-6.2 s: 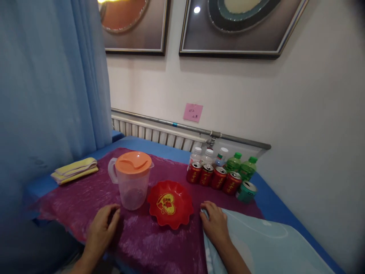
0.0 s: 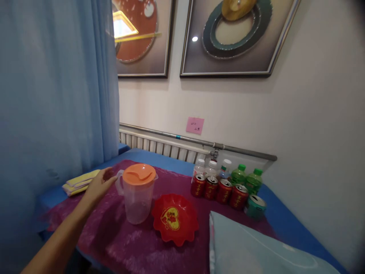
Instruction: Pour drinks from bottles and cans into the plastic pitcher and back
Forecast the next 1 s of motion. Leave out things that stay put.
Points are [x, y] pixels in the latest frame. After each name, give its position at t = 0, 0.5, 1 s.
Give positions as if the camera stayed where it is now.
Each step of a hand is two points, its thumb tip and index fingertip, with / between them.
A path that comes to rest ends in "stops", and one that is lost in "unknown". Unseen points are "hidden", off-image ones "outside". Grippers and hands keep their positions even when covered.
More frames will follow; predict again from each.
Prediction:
left hand: [119, 174]/[114, 170] [120, 169]/[123, 178] [121, 169]/[121, 181]

